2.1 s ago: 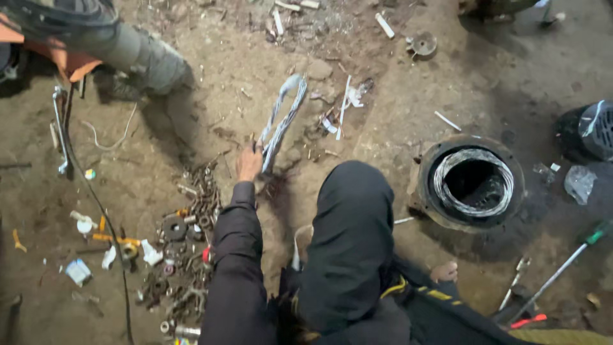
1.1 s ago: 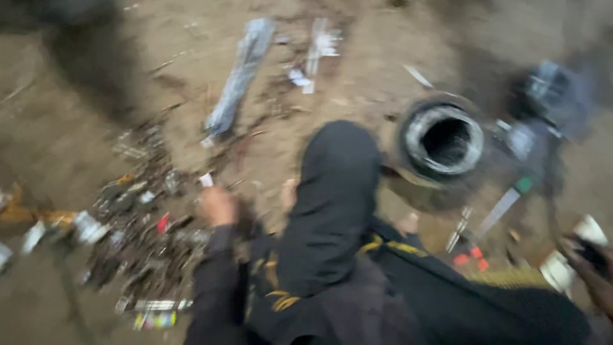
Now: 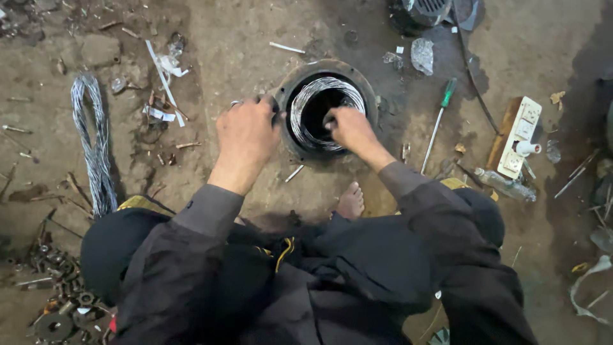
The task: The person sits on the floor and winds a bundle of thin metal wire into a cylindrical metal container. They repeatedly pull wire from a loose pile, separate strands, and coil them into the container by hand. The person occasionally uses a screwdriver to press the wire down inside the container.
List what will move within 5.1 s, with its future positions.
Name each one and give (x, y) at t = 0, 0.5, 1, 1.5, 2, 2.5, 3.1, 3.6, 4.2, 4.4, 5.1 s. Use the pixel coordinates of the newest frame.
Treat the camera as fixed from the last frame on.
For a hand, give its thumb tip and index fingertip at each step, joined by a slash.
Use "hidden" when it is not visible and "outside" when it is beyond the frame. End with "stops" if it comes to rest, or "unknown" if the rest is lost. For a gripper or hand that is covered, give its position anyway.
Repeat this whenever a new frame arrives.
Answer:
long green-handled screwdriver: (437, 127) (437, 127) (437, 127) (437, 127) (437, 127) (437, 127) (434, 127) outside (199, 113) (251, 249) (287, 272)
left hand: (283, 117)/(271, 111) (278, 108)/(269, 99) (288, 126)/(282, 116) (291, 126)/(280, 117) (288, 126)/(285, 109) (291, 137)/(300, 127) (293, 143)/(301, 122) (299, 112)/(302, 87) (196, 164)/(169, 88) outside outside
right hand: (329, 127)/(325, 123) (317, 143)/(319, 135) (322, 120)/(318, 116) (328, 133)/(320, 125) (321, 145)/(314, 127) (444, 104)/(446, 84) (415, 164)/(418, 165) outside/(604, 80) (298, 151)/(307, 156) (286, 167)/(296, 172) (283, 186)/(287, 181)

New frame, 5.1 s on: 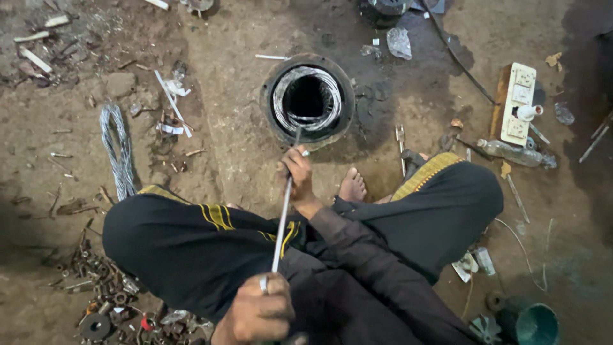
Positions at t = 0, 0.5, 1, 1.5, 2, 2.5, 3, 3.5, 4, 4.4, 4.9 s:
long green-handled screwdriver: (282, 230) (280, 226) (275, 229) (268, 223) (229, 202) (328, 167) (418, 136) (372, 172) (289, 177) (346, 119) (338, 68)
left hand: (289, 341)/(272, 327) (279, 330)/(270, 321) (275, 334)/(266, 326) (261, 322)/(236, 308) (200, 236)/(194, 233) (321, 166)/(307, 161) (494, 147)/(496, 116) (441, 217)/(435, 198) (295, 214)/(281, 195) (322, 171)/(301, 146) (314, 171)/(307, 133)
right hand: (277, 166)/(282, 163) (278, 168)/(282, 158) (275, 169)/(278, 166) (274, 162)/(280, 159) (245, 284)/(231, 219) (155, 294)/(71, 216) (546, 137)/(588, 101) (439, 208)/(461, 195) (269, 226)/(278, 212) (416, 71)/(400, 84) outside

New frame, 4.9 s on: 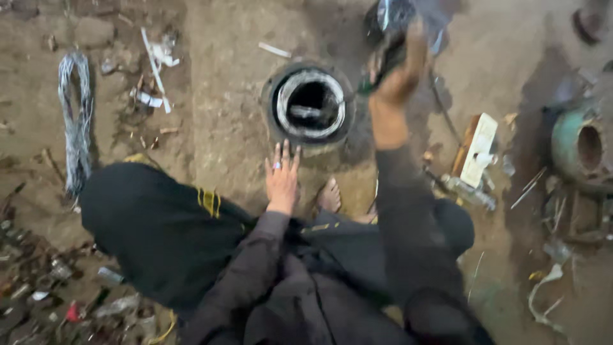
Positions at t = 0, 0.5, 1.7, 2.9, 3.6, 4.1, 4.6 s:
long green-handled screwdriver: (358, 93) (529, 204) hidden hidden hidden hidden hidden
left hand: (298, 180)/(301, 141) (301, 180)/(295, 145) (266, 113)/(262, 88) (279, 159)/(280, 151) (292, 136)/(271, 117) (298, 138)/(264, 126) (273, 153)/(255, 137)
right hand: (424, 16)/(403, 34) outside (352, 96)/(351, 89) (301, 139)/(304, 133) (317, 96)/(323, 89) (346, 78)/(362, 77) (341, 120)/(359, 108)

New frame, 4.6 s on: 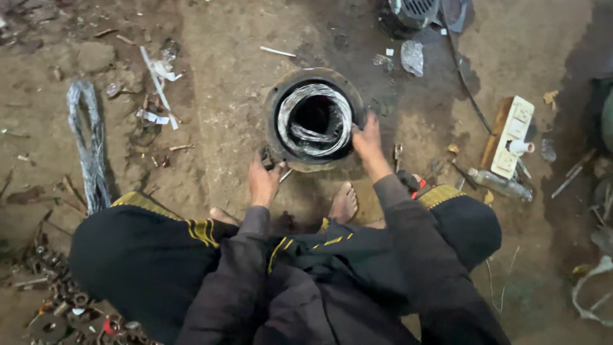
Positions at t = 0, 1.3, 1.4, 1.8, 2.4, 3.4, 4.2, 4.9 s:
small bunch of thin wire strands: hidden hidden hidden hidden hidden (210, 74) (206, 77) (191, 61)
left hand: (281, 159)/(263, 144) (245, 116)/(290, 124) (271, 138)/(273, 133) (279, 158)/(269, 147) (288, 141)/(280, 118) (199, 83)/(215, 86) (190, 71)/(226, 75) (195, 71)/(197, 69)
right hand: (351, 118)/(370, 103) (312, 118)/(312, 112) (312, 116)/(312, 110) (305, 116)/(310, 110) (313, 122)/(318, 113) (312, 126)/(311, 117) (302, 113)/(309, 119) (316, 122)/(316, 119)

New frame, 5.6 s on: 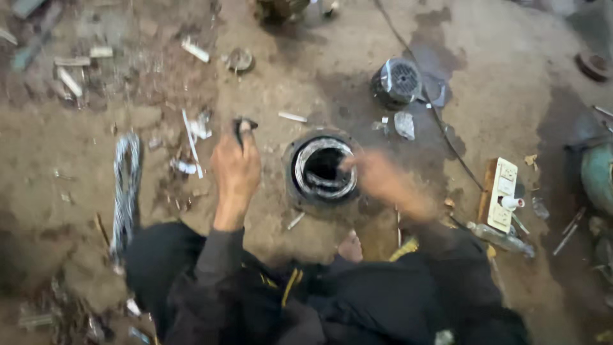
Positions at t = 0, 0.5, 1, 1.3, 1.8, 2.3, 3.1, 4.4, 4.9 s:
small bunch of thin wire strands: (245, 121) (258, 127) (249, 127) (264, 147) (280, 155) (287, 153) (266, 148) (260, 150) (260, 155)
left hand: (247, 127)/(249, 125) (242, 135)/(255, 138) (239, 132)/(247, 156) (255, 151)/(265, 162) (269, 152)/(276, 168) (279, 152)/(277, 168) (274, 151)/(276, 160) (273, 152)/(275, 148) (271, 157)/(278, 152)
right hand: (350, 165)/(347, 160) (304, 157)/(304, 145) (328, 117)/(325, 103) (314, 162)/(316, 141) (297, 160)/(290, 147) (291, 166)/(297, 149) (311, 162)/(315, 144) (359, 150)/(351, 143) (358, 156)/(347, 156)

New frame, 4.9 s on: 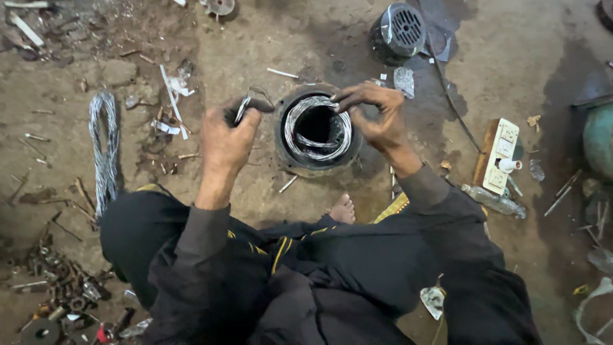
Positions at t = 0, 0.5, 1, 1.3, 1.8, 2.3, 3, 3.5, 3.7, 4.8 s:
small bunch of thin wire strands: (243, 107) (239, 102) (239, 103) (236, 105) (233, 109) (236, 106) (234, 106) (272, 109) (269, 108) (275, 109)
left hand: (256, 110)/(264, 104) (254, 98)/(253, 102) (256, 98)/(255, 102) (252, 99)/(251, 102) (247, 106)/(246, 108) (249, 104)/(248, 112) (247, 100)/(246, 103) (263, 93)/(267, 114) (259, 97)/(265, 127) (264, 99)/(272, 124)
right hand: (353, 108)/(341, 108) (341, 115)/(328, 103) (319, 141)/(319, 137) (322, 144)/(319, 139) (312, 132)/(319, 131) (324, 146)/(322, 135) (319, 135)/(322, 133) (313, 135)/(311, 117) (287, 117)/(285, 97) (304, 118)/(291, 106)

